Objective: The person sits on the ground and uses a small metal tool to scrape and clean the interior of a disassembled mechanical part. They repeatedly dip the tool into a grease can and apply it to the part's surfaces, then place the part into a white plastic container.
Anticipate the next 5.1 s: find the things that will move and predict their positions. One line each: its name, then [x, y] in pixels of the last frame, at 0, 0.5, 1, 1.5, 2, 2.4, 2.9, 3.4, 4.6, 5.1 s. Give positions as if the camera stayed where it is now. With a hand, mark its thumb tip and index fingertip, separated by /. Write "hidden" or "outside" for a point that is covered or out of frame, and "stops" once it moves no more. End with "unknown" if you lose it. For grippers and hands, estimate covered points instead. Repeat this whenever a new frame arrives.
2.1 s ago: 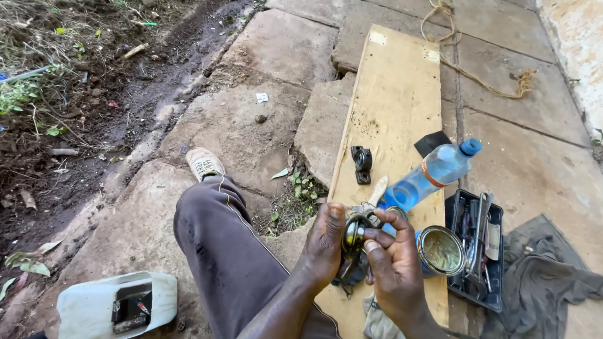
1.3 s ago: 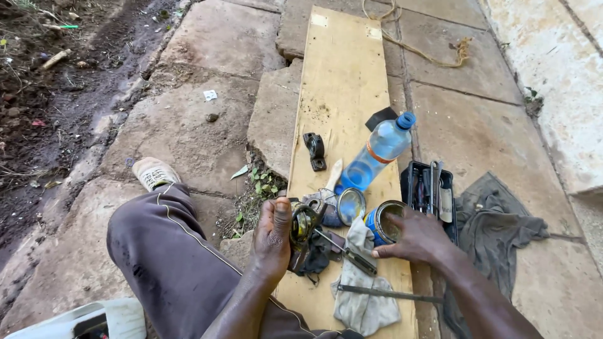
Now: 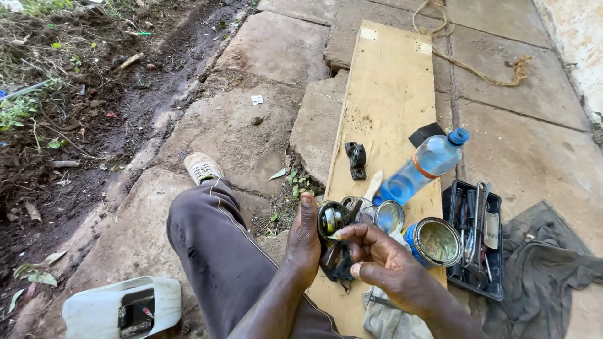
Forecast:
black metal pillow block bearing: [333, 226] [336, 225] [330, 225] [328, 223] [337, 229] [342, 234] [345, 235] [341, 227] [323, 218] [325, 220]
left hand: [302, 200]/[328, 214] [310, 201]/[325, 214] [308, 201]/[313, 214] [306, 203]/[311, 213] [302, 207]/[330, 210] [308, 210]/[330, 214] [316, 207]/[334, 214] [312, 205]/[337, 208] [290, 201]/[317, 209] [301, 203]/[313, 210]
right hand: [358, 272]/[341, 235] [354, 273]/[339, 235] [344, 278]/[333, 232] [335, 277]/[326, 230] [396, 268]/[392, 234] [434, 277]/[434, 244] [405, 276]/[430, 257] [440, 269]/[423, 232] [353, 276]/[338, 232] [331, 272]/[327, 216]

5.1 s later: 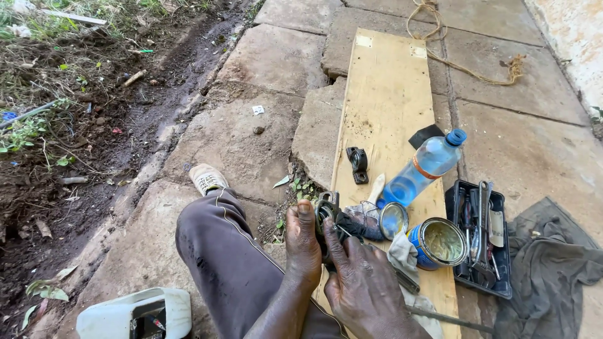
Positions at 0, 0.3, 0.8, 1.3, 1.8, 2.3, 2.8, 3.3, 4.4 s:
black metal pillow block bearing: [326, 224] [315, 221] [328, 226] [335, 227] [331, 226] [332, 227] [333, 229] [340, 235] [341, 236]
left hand: [300, 208]/[313, 214] [283, 209]/[311, 211] [292, 209]/[323, 218] [303, 208]/[324, 219] [307, 209]/[312, 212] [317, 213]/[313, 211] [305, 209]/[324, 218] [317, 213]/[326, 219] [340, 223]/[334, 205]
right hand: [334, 276]/[327, 220] [343, 270]/[327, 237] [349, 248]/[341, 228] [348, 261]/[339, 238] [330, 282]/[330, 238] [349, 264]/[344, 237] [360, 236]/[350, 222] [356, 262]/[337, 231] [363, 272]/[347, 258]

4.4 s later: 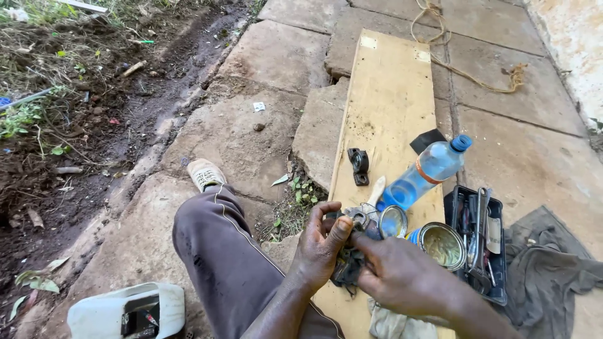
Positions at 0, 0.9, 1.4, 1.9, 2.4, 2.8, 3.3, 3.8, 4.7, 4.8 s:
left hand: [347, 223]/[340, 205] [328, 218]/[332, 191] [328, 217]/[336, 191] [339, 223]/[333, 194] [335, 217]/[328, 193] [330, 215]/[335, 196] [335, 218]/[332, 198] [322, 210]/[325, 194] [338, 218]/[339, 198] [345, 221]/[334, 199]
right hand: [367, 272]/[351, 258] [360, 281]/[342, 235] [376, 263]/[350, 233] [363, 264]/[354, 231] [355, 277]/[347, 238] [360, 274]/[350, 233] [364, 252]/[351, 237] [360, 271]/[342, 234] [364, 276]/[355, 243] [364, 273]/[358, 255]

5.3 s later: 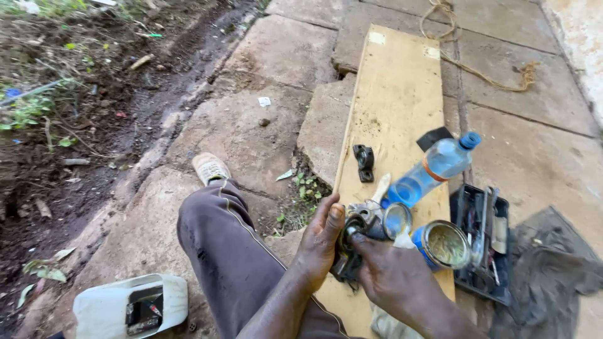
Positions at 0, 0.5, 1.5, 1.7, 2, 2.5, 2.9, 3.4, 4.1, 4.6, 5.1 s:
black metal pillow block bearing: [351, 236] [351, 238] [350, 236] [345, 233] [347, 233] [338, 229] [338, 228] [341, 231] [340, 227] [344, 226] [345, 229]
left hand: [335, 211]/[337, 195] [340, 215]/[337, 191] [330, 207]/[340, 196] [324, 206]/[335, 192] [320, 206]/[341, 196] [310, 202]/[334, 193] [311, 205]/[333, 194] [319, 208]/[337, 201] [316, 202]/[338, 215] [318, 203]/[339, 222] [319, 202]/[343, 219]
right hand: [363, 266]/[355, 238] [366, 268]/[352, 240] [362, 271]/[352, 232] [344, 279]/[349, 229] [359, 276]/[349, 224] [349, 287]/[331, 235] [359, 264]/[356, 229] [355, 268]/[357, 235] [345, 287]/[345, 230] [347, 274]/[346, 233] [385, 259]/[380, 227]

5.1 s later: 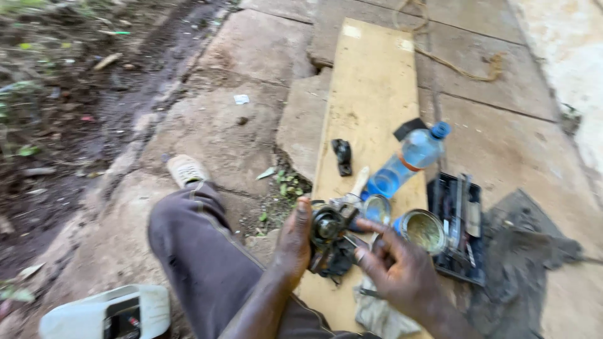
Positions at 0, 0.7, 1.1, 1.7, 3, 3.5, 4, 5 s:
left hand: [300, 203]/[326, 218] [312, 209]/[324, 222] [311, 208]/[326, 222] [304, 207]/[321, 215] [288, 203]/[317, 209] [293, 205]/[314, 212] [292, 205]/[318, 212] [295, 205]/[320, 218]
right hand: [368, 256]/[362, 224] [418, 264]/[421, 239] [420, 262]/[425, 248] [417, 264]/[419, 243] [346, 247]/[342, 207] [343, 252]/[339, 211] [343, 254]/[340, 215] [348, 254]/[348, 217]

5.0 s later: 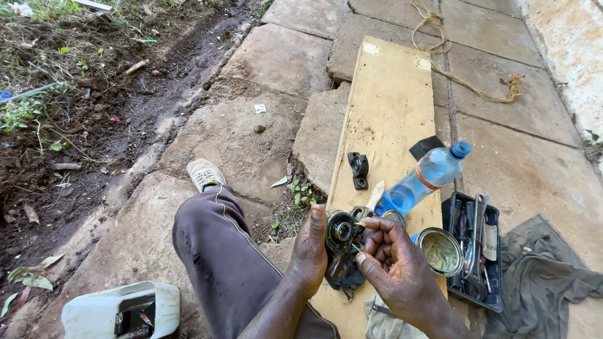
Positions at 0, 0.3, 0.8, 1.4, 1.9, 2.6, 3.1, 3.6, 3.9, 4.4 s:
black metal pillow block bearing: [342, 233] [337, 228] [338, 231] [349, 239] [358, 247] [362, 250] [355, 241] [358, 242] [358, 243] [355, 246]
left hand: [313, 210]/[336, 225] [305, 209]/[336, 219] [308, 210]/[335, 214] [372, 259]/[336, 195] [378, 272]/[354, 199] [378, 281]/[359, 203] [372, 266]/[351, 199] [375, 268]/[350, 198] [371, 267]/[351, 199] [367, 269]/[345, 199]
right hand: [363, 262]/[364, 225] [354, 281]/[352, 243] [362, 269]/[364, 231] [392, 249]/[398, 215] [399, 252]/[383, 240] [398, 247]/[374, 245] [384, 265]/[365, 254] [382, 267]/[358, 255] [371, 267]/[348, 248] [381, 265]/[373, 265]

